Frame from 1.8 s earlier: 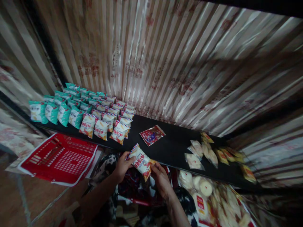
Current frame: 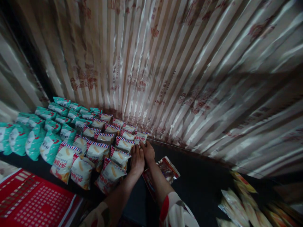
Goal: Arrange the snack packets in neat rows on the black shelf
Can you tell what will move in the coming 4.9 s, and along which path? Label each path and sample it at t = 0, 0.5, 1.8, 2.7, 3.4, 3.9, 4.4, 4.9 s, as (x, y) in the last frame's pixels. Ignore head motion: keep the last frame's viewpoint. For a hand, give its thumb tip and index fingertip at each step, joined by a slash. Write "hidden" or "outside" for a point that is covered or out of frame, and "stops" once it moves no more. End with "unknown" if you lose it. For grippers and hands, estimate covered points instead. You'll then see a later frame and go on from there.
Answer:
white snack packet with striped edge: hidden hidden outside outside (142, 155) (139, 151) (141, 158) (141, 158)
left hand: (141, 150)/(139, 145) (144, 161)/(144, 154) outside outside (138, 179)/(138, 164) (138, 173)/(137, 160) (140, 200)/(145, 189) outside
right hand: (141, 142)/(141, 144) (146, 152)/(149, 149) outside outside (143, 164)/(145, 153) (141, 157)/(142, 150) (154, 207)/(149, 197) outside

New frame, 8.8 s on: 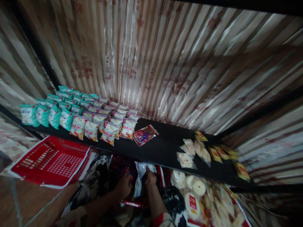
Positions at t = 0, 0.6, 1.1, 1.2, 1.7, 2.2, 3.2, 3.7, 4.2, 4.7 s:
white snack packet with striped edge: (143, 173) (133, 176) (125, 172) (127, 168) (130, 151) (132, 140) (137, 133) stops
left hand: (130, 186)/(134, 180) (134, 172)/(131, 168) (127, 164)/(128, 162) (125, 158)/(127, 160) (119, 158)/(122, 150) (123, 148)/(125, 140) (127, 150)/(133, 140) (127, 153)/(133, 141) stops
right hand: (146, 162)/(146, 165) (137, 176)/(137, 181) (131, 182)/(131, 167) (132, 177)/(132, 164) (128, 155)/(132, 156) (127, 144)/(132, 142) (135, 136)/(138, 136) (135, 138)/(139, 136) (135, 140)/(139, 137) (135, 137)/(140, 134)

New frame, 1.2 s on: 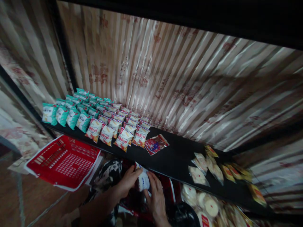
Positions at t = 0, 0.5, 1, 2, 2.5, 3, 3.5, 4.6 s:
white snack packet with striped edge: (143, 178) (146, 160) (146, 149) (151, 142) (151, 143) (150, 144) (150, 143) (140, 141)
left hand: (143, 168)/(142, 169) (136, 166)/(138, 158) (138, 156)/(139, 149) (141, 159)/(146, 149) (140, 162)/(146, 150) (141, 165)/(146, 152) (140, 163)/(146, 151) (134, 168)/(141, 161)
right hand: (147, 188)/(146, 174) (145, 165)/(147, 166) (142, 153)/(145, 151) (150, 145)/(151, 145) (150, 147)/(151, 146) (149, 150)/(152, 146) (149, 147)/(153, 144) (150, 155)/(151, 152)

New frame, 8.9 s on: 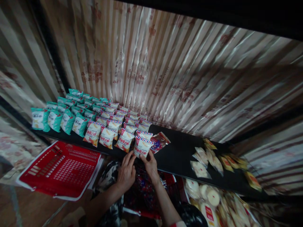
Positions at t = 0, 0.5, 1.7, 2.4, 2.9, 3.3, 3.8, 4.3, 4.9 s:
white snack packet with striped edge: (143, 148) (142, 146) (142, 147) (141, 146) (138, 150) (139, 143) stops
flat red snack packet: (160, 142) (160, 142) (160, 142) (161, 140) (158, 156) (158, 156) (162, 155) stops
left hand: (131, 166)/(136, 155) (128, 155)/(131, 146) (138, 157)/(143, 152) (137, 158)/(144, 154) (138, 181)/(148, 174) (137, 164)/(145, 155) (137, 163)/(144, 154) (130, 158)/(135, 151) (119, 151)/(126, 143)
right hand: (142, 155)/(145, 147) (141, 153)/(146, 146) (154, 125)/(147, 123) (150, 142)/(151, 138) (155, 171)/(151, 158) (161, 173)/(154, 158) (147, 148)/(151, 141) (143, 143)/(150, 137) (138, 145)/(144, 139)

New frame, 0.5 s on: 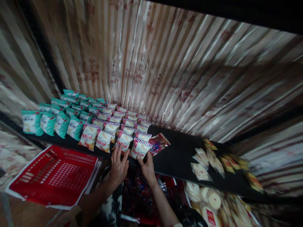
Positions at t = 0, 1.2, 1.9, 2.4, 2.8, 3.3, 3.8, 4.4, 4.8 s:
white snack packet with striped edge: (141, 149) (141, 149) (140, 148) (137, 153) (138, 146) (139, 146) (137, 146) (138, 145) (134, 147)
flat red snack packet: (159, 143) (159, 143) (160, 142) (157, 158) (157, 158) (162, 157) stops
left hand: (126, 159)/(129, 150) (137, 160)/(142, 155) (135, 161)/(142, 157) (136, 187)/(147, 179) (135, 169)/(144, 159) (135, 167)/(142, 158) (128, 162)/(134, 154) (116, 155)/(124, 147) (109, 161)/(114, 152)
right hand: (139, 156)/(145, 148) (153, 126)/(145, 125) (149, 144)/(150, 140) (154, 174)/(150, 161) (161, 177)/(153, 161) (146, 151)/(150, 144) (142, 146)/(149, 139) (136, 149)/(142, 141) (138, 156)/(147, 146)

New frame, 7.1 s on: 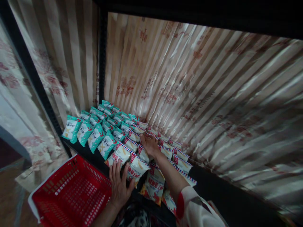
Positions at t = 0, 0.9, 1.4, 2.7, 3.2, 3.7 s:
right hand: (141, 135)/(139, 138) (147, 126)/(144, 129) (148, 124)/(146, 126) (159, 140)/(153, 143) (156, 137)/(152, 138) (159, 130)/(156, 132)

